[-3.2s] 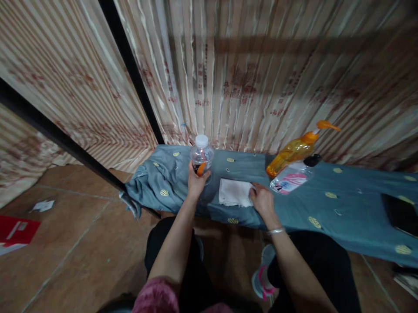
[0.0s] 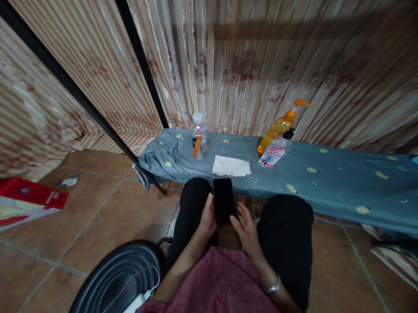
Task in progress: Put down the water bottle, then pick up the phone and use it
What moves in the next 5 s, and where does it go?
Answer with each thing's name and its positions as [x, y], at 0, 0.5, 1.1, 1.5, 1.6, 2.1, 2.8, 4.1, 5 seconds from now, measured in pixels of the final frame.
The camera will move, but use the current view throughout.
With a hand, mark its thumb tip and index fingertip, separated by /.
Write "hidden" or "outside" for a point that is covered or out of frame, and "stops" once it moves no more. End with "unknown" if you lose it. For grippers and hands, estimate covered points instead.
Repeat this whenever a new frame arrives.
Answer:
smartphone: [224, 201] [226, 209] [226, 208] [228, 208] [229, 208] [231, 208] [232, 207] [234, 209] [245, 211]
left hand: [213, 193]/[223, 193] [217, 198]/[224, 199] [218, 198]/[224, 202] [219, 199]/[227, 205] [219, 199]/[227, 205] [221, 199]/[228, 202] [222, 197]/[231, 202] [223, 199]/[231, 205] [229, 200]/[243, 205]
right hand: [232, 218]/[237, 206] [226, 224]/[227, 221] [231, 223]/[230, 223] [228, 225]/[228, 222] [228, 225]/[229, 222] [230, 225]/[231, 223] [236, 220]/[233, 222] [241, 217]/[236, 222] [259, 203]/[249, 200]

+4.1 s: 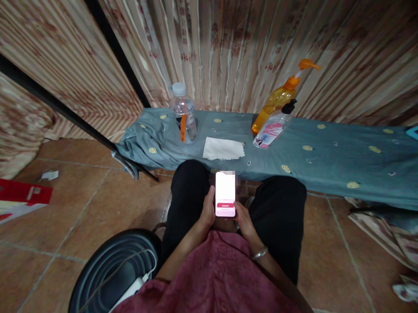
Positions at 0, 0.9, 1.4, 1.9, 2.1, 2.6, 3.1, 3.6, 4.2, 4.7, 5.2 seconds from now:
smartphone: [225, 194] [236, 198] [240, 202] [243, 204] [242, 205] [242, 204] [241, 202] [237, 200] [233, 198] [233, 197] [230, 191]
left hand: [214, 186]/[223, 190] [219, 189]/[235, 192] [221, 195]/[240, 195] [221, 199]/[241, 199] [221, 200]/[241, 200] [221, 199]/[240, 197] [221, 197]/[239, 194] [214, 191]/[236, 190] [215, 189]/[233, 189] [214, 188]/[231, 189] [214, 180]/[228, 184]
right hand: [233, 202]/[228, 206] [251, 189]/[240, 185] [256, 192]/[247, 185] [257, 195]/[247, 187] [256, 195]/[247, 187] [255, 194]/[245, 188] [253, 192]/[246, 187] [253, 195]/[241, 190] [241, 202]/[235, 193] [242, 202]/[237, 192] [239, 198]/[233, 190]

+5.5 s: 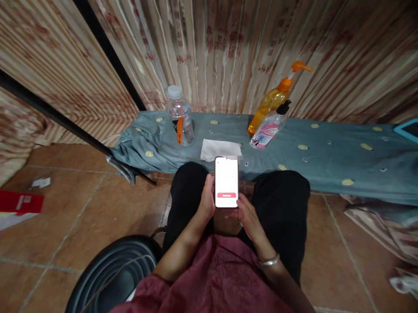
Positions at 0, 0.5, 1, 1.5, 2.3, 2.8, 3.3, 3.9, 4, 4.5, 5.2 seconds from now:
smartphone: [227, 182] [225, 183] [225, 184] [226, 183] [226, 184] [226, 184] [226, 184] [226, 184] [226, 184] [228, 187] [231, 189]
left hand: [212, 172]/[224, 176] [209, 175]/[222, 178] [210, 176]/[223, 179] [210, 174]/[223, 179] [210, 175]/[225, 178] [211, 175]/[225, 179] [210, 175]/[225, 179] [210, 175]/[224, 178] [211, 175]/[225, 179] [213, 176]/[227, 178] [218, 180]/[230, 183]
right hand: [236, 199]/[230, 193] [230, 201]/[227, 201] [233, 200]/[228, 202] [234, 200]/[229, 202] [236, 201]/[230, 202] [234, 200]/[230, 202] [235, 199]/[229, 202] [235, 200]/[229, 202] [235, 200]/[229, 202] [233, 195]/[231, 190] [229, 193]/[230, 188]

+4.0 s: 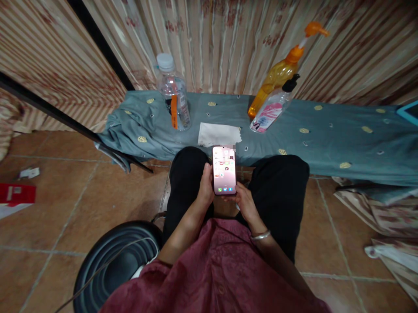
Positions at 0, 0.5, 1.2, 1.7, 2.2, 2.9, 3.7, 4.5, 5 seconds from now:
left hand: [208, 161]/[223, 164] [211, 162]/[226, 163] [216, 165]/[228, 168] [213, 164]/[225, 169] stops
right hand: [234, 185]/[228, 187] [231, 180]/[230, 176] [228, 178]/[228, 173] [236, 179]/[230, 176] [235, 179]/[230, 175] [236, 180]/[231, 175] [232, 182]/[229, 174] [240, 175]/[236, 169] [241, 166]/[236, 161]

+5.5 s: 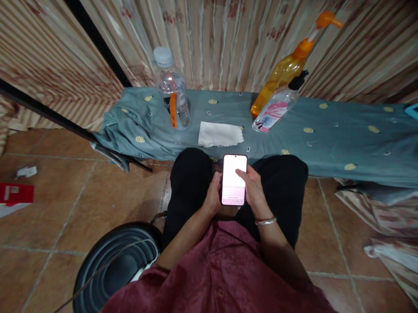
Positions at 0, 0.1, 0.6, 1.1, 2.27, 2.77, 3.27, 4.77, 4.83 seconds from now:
right hand: [236, 170]/[235, 166] [235, 170]/[234, 165] [234, 169]/[234, 167] [234, 169]/[234, 167] [243, 171]/[238, 171] [243, 170]/[238, 171] [239, 179]/[233, 176] stops

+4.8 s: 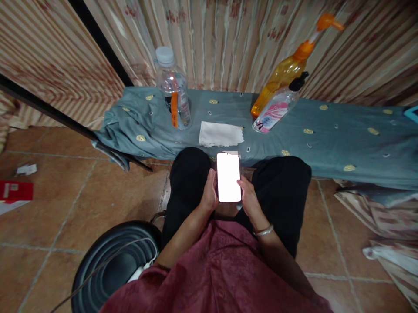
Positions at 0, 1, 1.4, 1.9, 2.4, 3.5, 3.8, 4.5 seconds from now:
smartphone: [229, 177] [229, 176] [228, 177] [228, 176] [228, 176] [227, 139] [228, 115] [228, 126]
left hand: [213, 166]/[225, 170] [213, 167]/[224, 169] [214, 166]/[225, 168] [213, 167]/[225, 169] [214, 167]/[225, 169] [205, 125]/[225, 127] [207, 101]/[226, 107] [211, 113]/[227, 119]
right hand: [237, 180]/[231, 178] [236, 180]/[229, 176] [236, 181]/[230, 176] [230, 182]/[228, 175] [233, 180]/[228, 176] [241, 151]/[230, 152] [239, 127]/[229, 131] [235, 143]/[229, 144]

